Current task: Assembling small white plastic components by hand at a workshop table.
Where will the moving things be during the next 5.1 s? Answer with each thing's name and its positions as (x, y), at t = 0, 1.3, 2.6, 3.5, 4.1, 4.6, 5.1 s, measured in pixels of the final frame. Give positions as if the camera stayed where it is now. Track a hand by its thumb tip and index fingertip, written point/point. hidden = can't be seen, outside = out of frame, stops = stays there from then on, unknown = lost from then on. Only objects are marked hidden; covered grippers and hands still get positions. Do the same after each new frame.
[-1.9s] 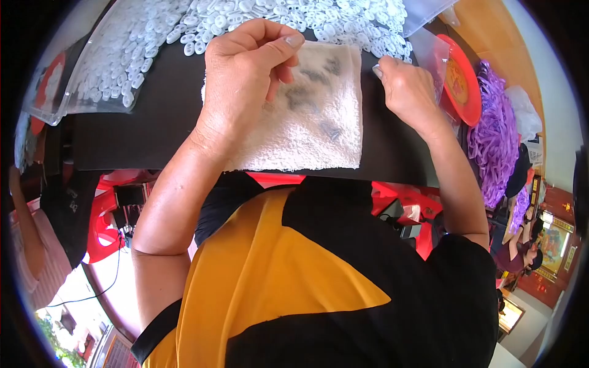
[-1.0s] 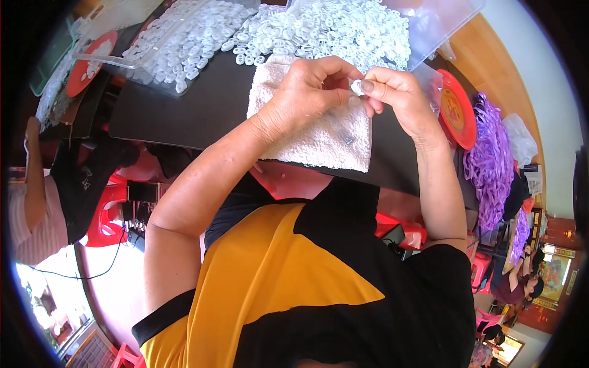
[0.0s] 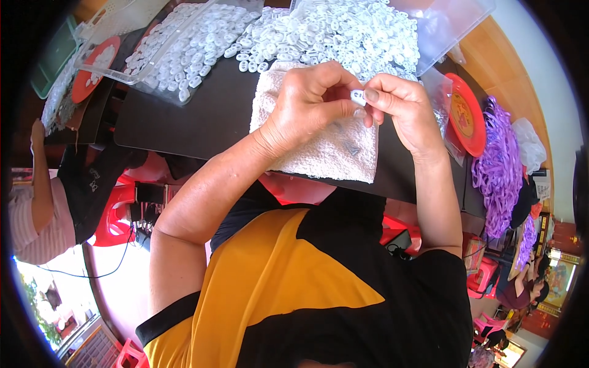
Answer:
small white plastic piece: hidden hidden hidden hidden (351, 55) (342, 68) (338, 68)
left hand: (355, 110)/(353, 92) (325, 70)/(323, 66) (318, 64)/(316, 62) (322, 68)/(319, 63) (321, 71)/(321, 68) (331, 79)/(332, 65) (326, 68)/(328, 76)
right hand: (369, 91)/(363, 103) (361, 69)/(352, 56) (351, 68)/(343, 61) (347, 67)/(343, 64) (352, 54)/(350, 55) (356, 69)/(348, 56) (350, 72)/(345, 58)

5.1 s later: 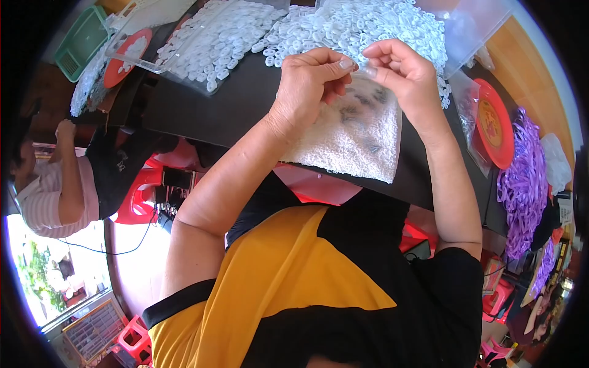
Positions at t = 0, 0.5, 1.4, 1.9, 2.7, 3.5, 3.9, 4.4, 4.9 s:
left hand: (349, 63)/(351, 71) (347, 60)/(349, 68) (354, 65)/(350, 67) (357, 69)/(354, 71) (354, 67)/(353, 70) (353, 69)/(352, 72) (349, 68)/(346, 73) (350, 71)/(350, 75) (341, 63)/(339, 69)
right hand: (372, 68)/(368, 54) (361, 71)/(353, 60) (392, 111)/(390, 107) (390, 113)/(389, 110) (368, 68)/(370, 67) (362, 69)/(363, 68) (362, 67)/(362, 67) (361, 81)/(359, 77) (391, 55)/(390, 52)

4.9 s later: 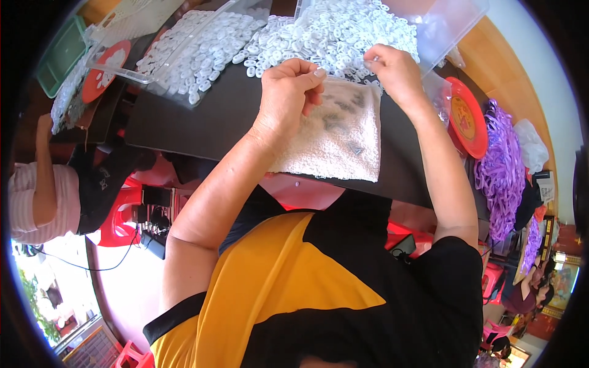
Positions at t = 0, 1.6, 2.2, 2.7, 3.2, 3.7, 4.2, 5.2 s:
small white plastic piece: hidden (356, 75) (341, 71) (339, 70) (342, 73) (335, 76) (340, 75) (339, 85)
left hand: (323, 73)/(321, 78) (330, 72)/(327, 78) (330, 72)/(327, 78) (329, 72)/(327, 77) (336, 77)/(334, 81) (334, 81)/(331, 87) (333, 75)/(330, 82) (351, 92)/(344, 87)
right hand: (368, 62)/(367, 59) (359, 78)/(359, 80) (347, 68)/(345, 73) (343, 69)/(343, 73) (349, 70)/(345, 75) (343, 74)/(342, 86) (348, 70)/(343, 83) (352, 83)/(347, 100)

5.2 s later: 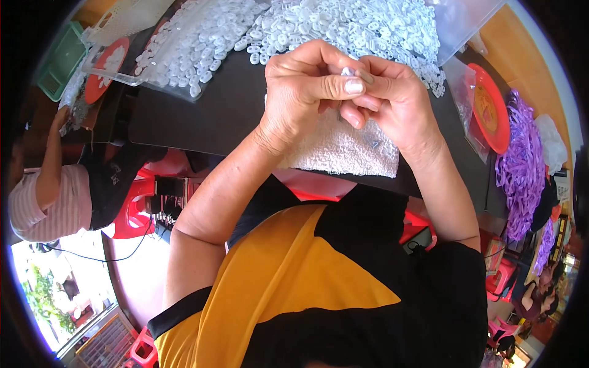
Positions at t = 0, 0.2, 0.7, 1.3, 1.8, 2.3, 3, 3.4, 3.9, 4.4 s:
left hand: (364, 80)/(355, 75) (367, 84)/(356, 73) (335, 52)/(331, 53) (359, 133)/(363, 131) (355, 100)/(351, 98) (357, 95)/(351, 93) (354, 92)/(353, 97) (351, 87)/(353, 94) (349, 76)/(346, 83) (337, 50)/(333, 44)
right hand: (364, 69)/(359, 88) (363, 72)/(359, 92) outside (418, 110)/(413, 104) (389, 101)/(388, 98) (369, 86)/(367, 86) (371, 91)/(369, 89) (366, 98)/(367, 88) (376, 92)/(377, 88) (367, 99)/(369, 95)

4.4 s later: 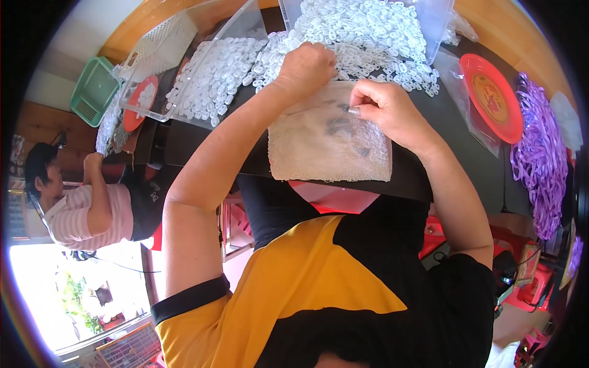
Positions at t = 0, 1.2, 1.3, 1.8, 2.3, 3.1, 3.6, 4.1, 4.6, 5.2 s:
left hand: (332, 69)/(328, 65) (350, 77)/(347, 80) (350, 79)/(347, 81) (355, 83)/(352, 83) (359, 96)/(356, 85) (348, 80)/(351, 85) stops
right hand: (358, 110)/(360, 106) (361, 78)/(363, 77) (358, 78)/(359, 77) (359, 77)/(361, 76) (365, 78)/(364, 76) (360, 80)/(361, 80) (364, 82)/(366, 80) (365, 84)/(366, 80) (361, 86)/(355, 81) (365, 84)/(359, 78)

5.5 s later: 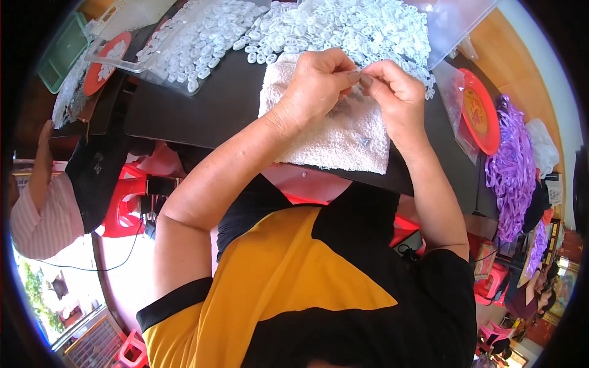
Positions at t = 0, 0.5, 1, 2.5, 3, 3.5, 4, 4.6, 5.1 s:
small white plastic piece: hidden hidden (376, 96) (367, 111) (367, 111) (367, 111) (367, 89) (367, 62) (367, 62)
left hand: (358, 77)/(354, 80) (343, 56)/(339, 61) (347, 56)/(342, 62) (353, 62)/(350, 67) (354, 66)/(351, 71) (352, 62)/(348, 68) stops
right hand: (366, 80)/(365, 77) (363, 46)/(353, 40) (385, 95)/(386, 88) (380, 82)/(377, 73) (365, 69)/(362, 67) (376, 107)/(376, 103) (380, 99)/(382, 96) (372, 58)/(370, 65) (368, 58)/(369, 65)

